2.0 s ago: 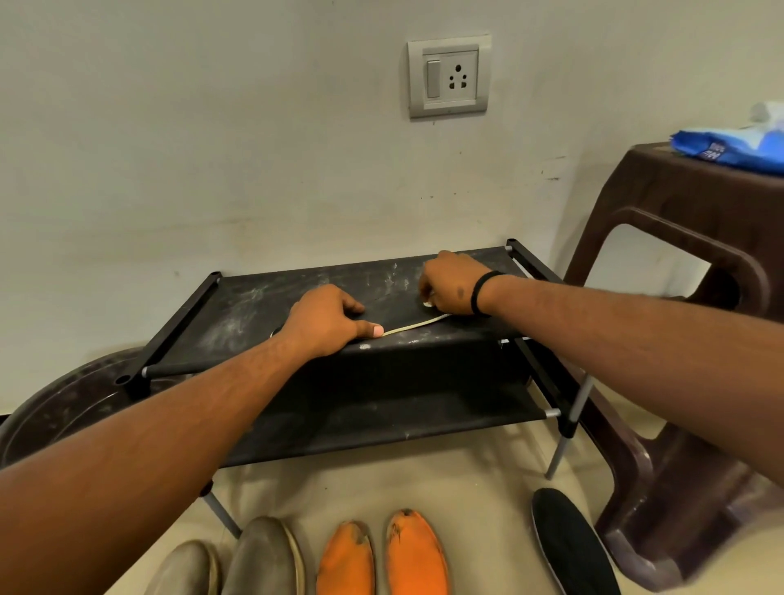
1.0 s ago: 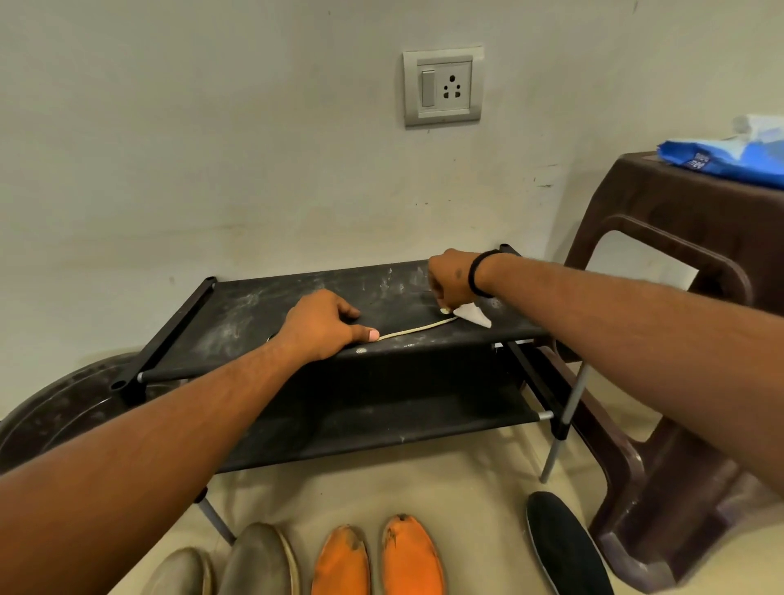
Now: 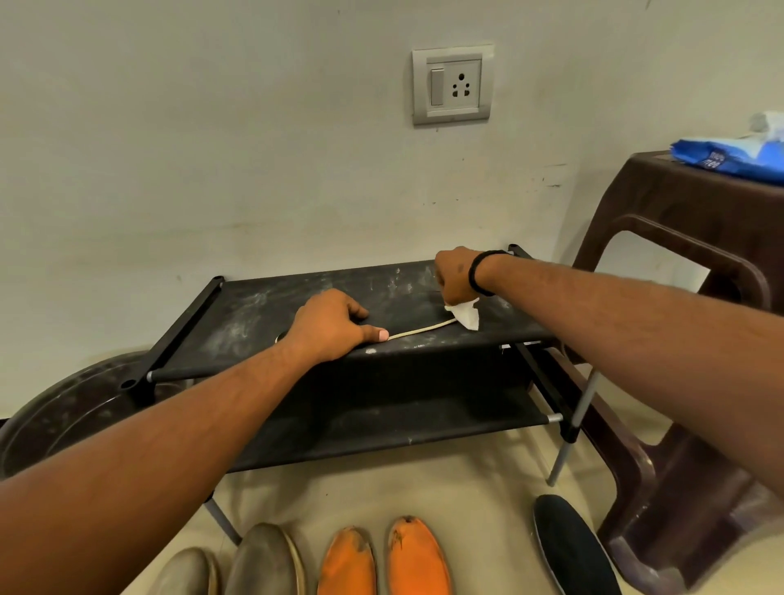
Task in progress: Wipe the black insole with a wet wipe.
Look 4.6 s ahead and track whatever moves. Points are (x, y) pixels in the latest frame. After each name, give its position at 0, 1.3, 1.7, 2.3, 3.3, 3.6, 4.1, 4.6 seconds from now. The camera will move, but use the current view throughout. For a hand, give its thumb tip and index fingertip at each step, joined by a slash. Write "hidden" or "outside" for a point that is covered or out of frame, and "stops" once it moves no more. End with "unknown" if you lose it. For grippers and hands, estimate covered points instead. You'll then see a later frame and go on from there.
white wet wipe: (464, 314) (469, 317) (459, 323) (379, 311) (456, 322) (450, 326) (403, 320) (472, 321)
right hand: (448, 294)/(453, 294) (443, 300)/(443, 302) (430, 306)/(432, 307) (387, 305)/(383, 309) (454, 300)/(453, 307) (432, 304)/(433, 309) (400, 312)/(402, 310) (446, 324)/(443, 331)

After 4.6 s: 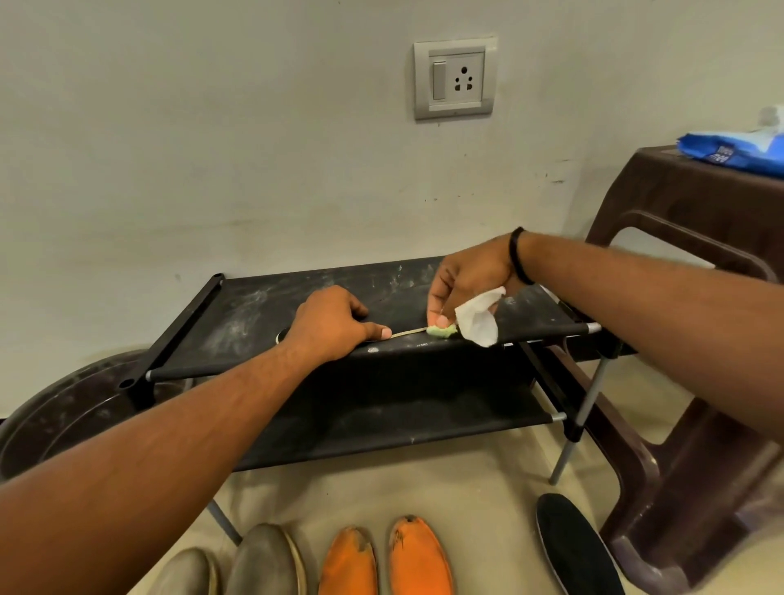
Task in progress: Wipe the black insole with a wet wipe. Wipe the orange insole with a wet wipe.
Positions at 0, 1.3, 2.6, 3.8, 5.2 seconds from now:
black insole: (394, 315) (388, 317) (394, 314) (425, 285) (492, 560)
white wet wipe: (474, 319) (402, 318) (430, 311) (563, 327) outside
left hand: (390, 331)/(368, 314) (388, 330)/(368, 331) (387, 334)/(371, 317) (432, 269)/(414, 282) outside
right hand: (448, 322)/(445, 329) (411, 314)/(412, 313) (438, 305)/(430, 306) (517, 292)/(510, 297) outside

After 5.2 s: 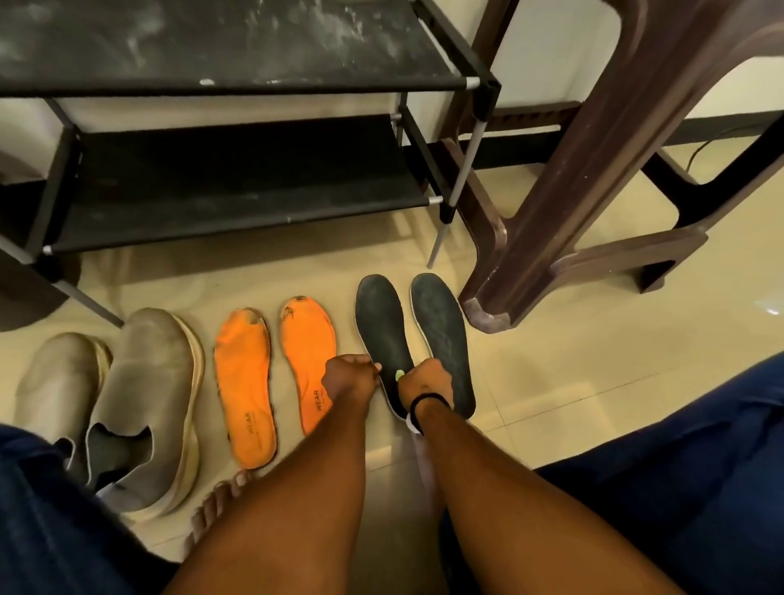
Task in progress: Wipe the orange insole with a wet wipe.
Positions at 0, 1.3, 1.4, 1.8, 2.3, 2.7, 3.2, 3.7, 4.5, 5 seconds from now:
black insole: (383, 337) (394, 318) stops
orange insole: (309, 358) (332, 363) (352, 349) (358, 170) outside (240, 52) (262, 59) (264, 58) (263, 59) (263, 50)
white wet wipe: (408, 411) (392, 395) (405, 353) (468, 99) outside outside (326, 43) (319, 45) (320, 61) (330, 41)
left hand: (379, 364)/(372, 360) (327, 380)/(342, 379) (335, 356)/(348, 359) (300, 152)/(277, 128) outside outside/(228, 5) (252, 67)/(246, 55) (250, 62)/(247, 59) (254, 63)/(248, 52) (252, 63)/(247, 51)
right hand: (403, 369)/(416, 376) (356, 369)/(368, 360) (359, 341)/(374, 326) (382, 140)/(395, 128) outside outside (312, 44)/(310, 52) (317, 40)/(316, 46) (323, 55)/(333, 67) (330, 39)/(340, 55)

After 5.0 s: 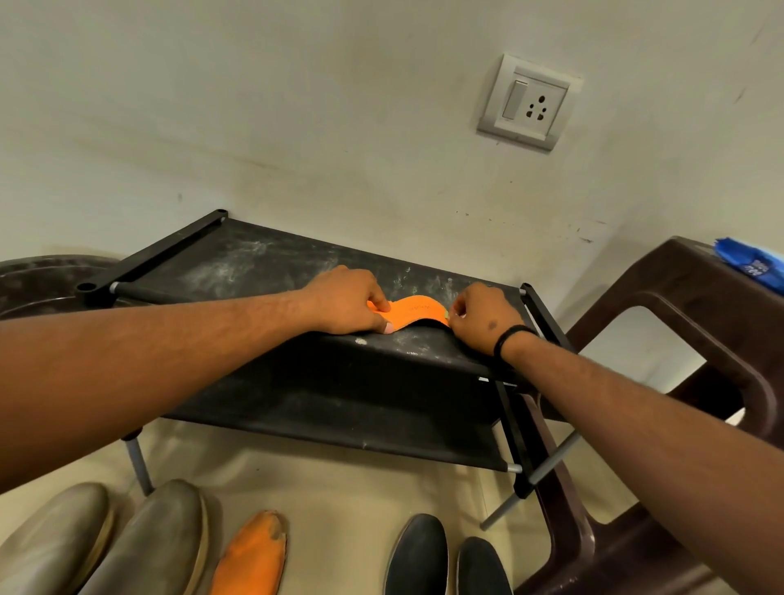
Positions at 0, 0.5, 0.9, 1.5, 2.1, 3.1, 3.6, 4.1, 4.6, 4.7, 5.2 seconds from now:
white wet wipe: (456, 314) (430, 313) (432, 314) (430, 309) (405, 312) (440, 305) (421, 310) (430, 303) (450, 313) (462, 318) (426, 305)
right hand: (456, 313)/(460, 325) (439, 309)/(439, 315) (443, 310)/(443, 319) (431, 308)/(433, 312) (420, 309)/(421, 316) (445, 305)/(444, 310) (429, 308)/(430, 313) (440, 302)/(437, 306) (460, 312)/(453, 314) (471, 310)/(466, 312) (437, 301)/(427, 298)

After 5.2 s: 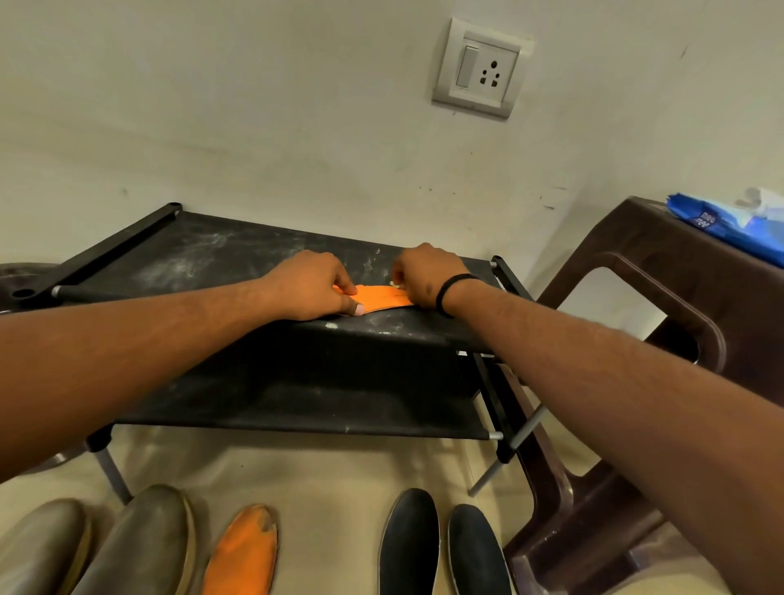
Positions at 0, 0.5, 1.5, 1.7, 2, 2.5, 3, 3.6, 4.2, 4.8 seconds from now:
orange insole: (371, 298) (374, 297) (349, 305) (358, 300) (340, 306) (350, 302) (352, 301) (357, 298) (363, 298) (363, 298)
white wet wipe: (396, 285) (429, 299) (360, 307) (382, 305) (355, 309) (369, 308) (368, 302) (387, 295) (390, 286) (432, 291)
left hand: (364, 307)/(356, 292) (363, 308)/(353, 294) (337, 293)/(354, 292) (331, 290)/(353, 291) (322, 289)/(355, 292) (321, 289)/(353, 291) (322, 291)/(353, 292) (327, 286)/(348, 289) (345, 294)/(347, 296) (344, 295)/(350, 295)
right hand: (407, 279)/(397, 277) (437, 295)/(434, 301) (372, 298)/(369, 305) (378, 298)/(377, 302) (362, 302)/(362, 308) (367, 301)/(369, 306) (369, 296)/(371, 301) (391, 292)/(391, 305) (399, 284)/(399, 288) (437, 286)/(439, 290)

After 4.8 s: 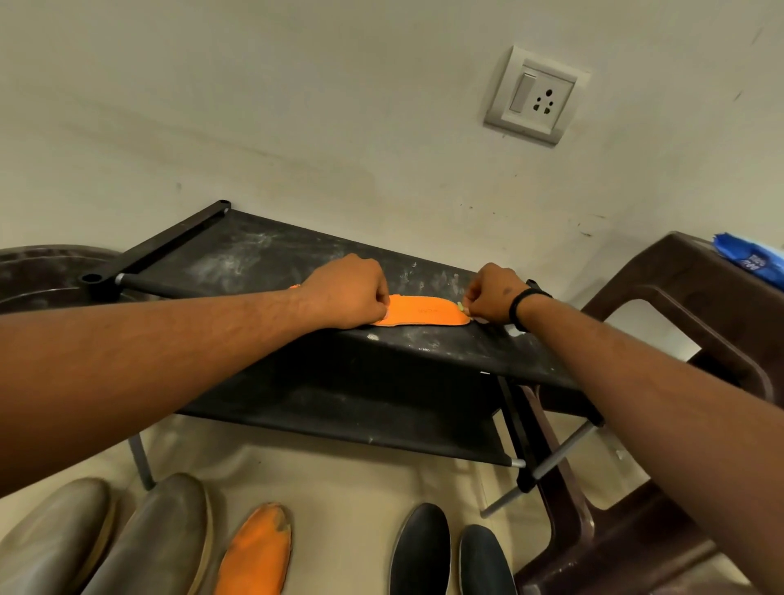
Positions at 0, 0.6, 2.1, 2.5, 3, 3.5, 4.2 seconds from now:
orange insole: (402, 309) (394, 312) (467, 299) (436, 300) (378, 297) (358, 304) (363, 301)
white wet wipe: (466, 308) (405, 300) (488, 272) (486, 260) (411, 302) (356, 294) (363, 295)
left hand: (384, 305)/(388, 305) (383, 303)/(393, 302) (459, 283)/(455, 280) (405, 274)/(430, 286) (359, 291)/(380, 273) (335, 301)/(324, 319) (348, 325)/(350, 316)
right hand: (472, 304)/(473, 307) (412, 294)/(401, 294) (503, 263)/(483, 259) (500, 260)/(478, 256) (424, 294)/(409, 286) (364, 295)/(359, 300) (371, 294)/(372, 301)

